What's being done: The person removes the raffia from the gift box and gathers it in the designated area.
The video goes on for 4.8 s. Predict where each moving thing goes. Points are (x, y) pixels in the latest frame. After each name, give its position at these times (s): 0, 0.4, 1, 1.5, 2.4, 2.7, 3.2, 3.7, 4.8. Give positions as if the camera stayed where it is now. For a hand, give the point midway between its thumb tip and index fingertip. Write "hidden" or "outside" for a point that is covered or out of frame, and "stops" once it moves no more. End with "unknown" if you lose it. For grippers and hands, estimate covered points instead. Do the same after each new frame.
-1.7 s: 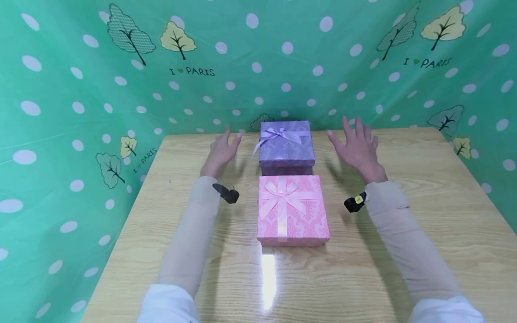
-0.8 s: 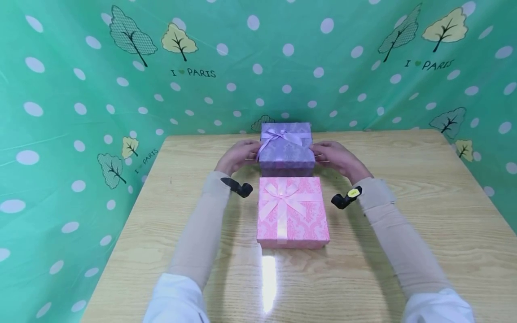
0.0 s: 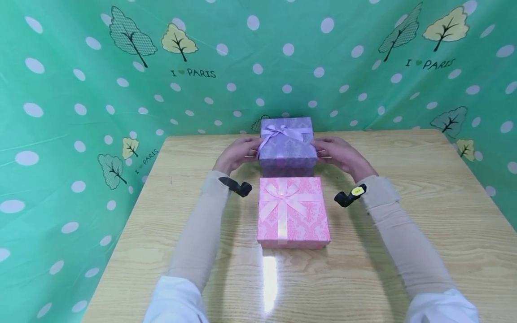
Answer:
purple gift box lid: (288, 141) (287, 133) (287, 124) (282, 110) (251, 127) (243, 130) (229, 136) (216, 147) (218, 157)
left hand: (260, 141) (259, 136) (254, 120) (246, 113) (219, 123) (212, 128) (199, 135) (189, 147) (188, 158)
right hand: (310, 141) (311, 136) (312, 123) (309, 112) (281, 120) (271, 123) (252, 131) (236, 142) (234, 158)

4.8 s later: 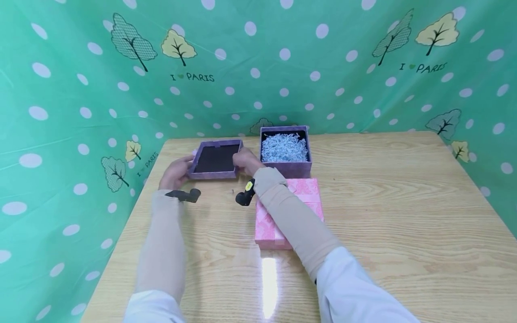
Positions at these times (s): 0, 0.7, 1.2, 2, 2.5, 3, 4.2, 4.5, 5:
bunch of blue raffia: (285, 148) (285, 148) (285, 148) (285, 148) (285, 148) (271, 147) (275, 143) (279, 139) (283, 131)
left hand: (187, 160) (185, 158) (188, 141) (244, 143) (258, 150) stops
right hand: (233, 160) (233, 152) (229, 133) (267, 125) (275, 135) (273, 144) (280, 129) (285, 122) (293, 114)

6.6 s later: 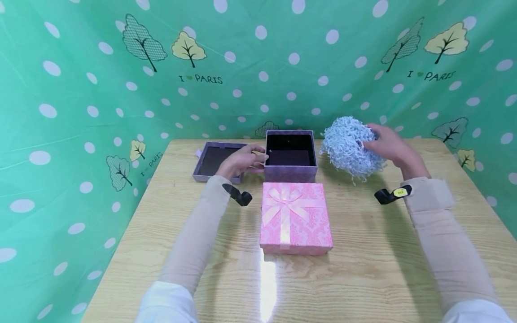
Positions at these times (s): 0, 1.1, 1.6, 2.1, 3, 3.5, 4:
pink gift box lid: (295, 216) (295, 216) (295, 216) (295, 216) (295, 216) (296, 214) (298, 205)
bunch of blue raffia: (352, 147) (368, 162) stops
left hand: (263, 155) (263, 155) (263, 155) (252, 163) (263, 201) (264, 200) (264, 191)
right hand: (363, 132) (373, 151) (378, 140) (370, 138) (321, 204) (322, 202) (326, 192)

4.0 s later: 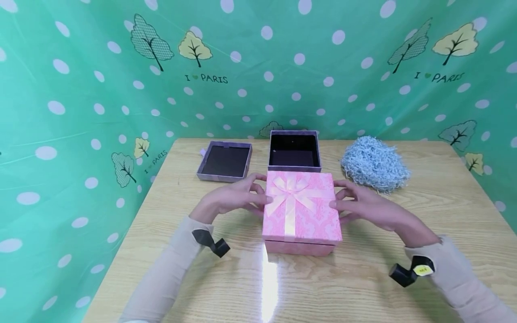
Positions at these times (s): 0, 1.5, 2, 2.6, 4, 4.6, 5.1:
pink gift box lid: (301, 205) (277, 141) (253, 149) (229, 168) (203, 201) (205, 207) (205, 209)
left hand: (267, 190) (237, 136) (216, 146) (196, 168) (174, 198) (177, 203) (177, 203)
right hand: (330, 193) (314, 143) (285, 148) (256, 165) (221, 203) (220, 210) (221, 211)

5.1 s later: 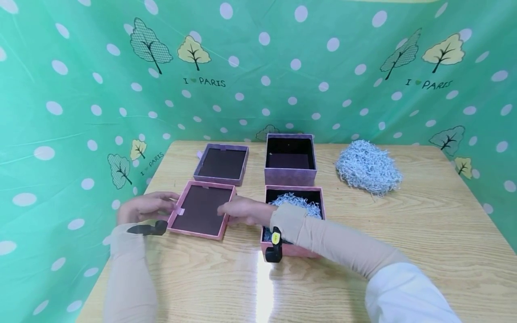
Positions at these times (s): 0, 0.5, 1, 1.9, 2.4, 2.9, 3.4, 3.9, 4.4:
bunch of blue raffia: (295, 203) (295, 203) (295, 203) (295, 203) (295, 203) (287, 222) (284, 223) (290, 224) (305, 208)
left hand: (173, 205) (171, 199) (197, 172) (255, 189) (265, 197) stops
right hand: (218, 212) (221, 200) (227, 190) (275, 189) (279, 203) (279, 216) (274, 222) (278, 214) (297, 191)

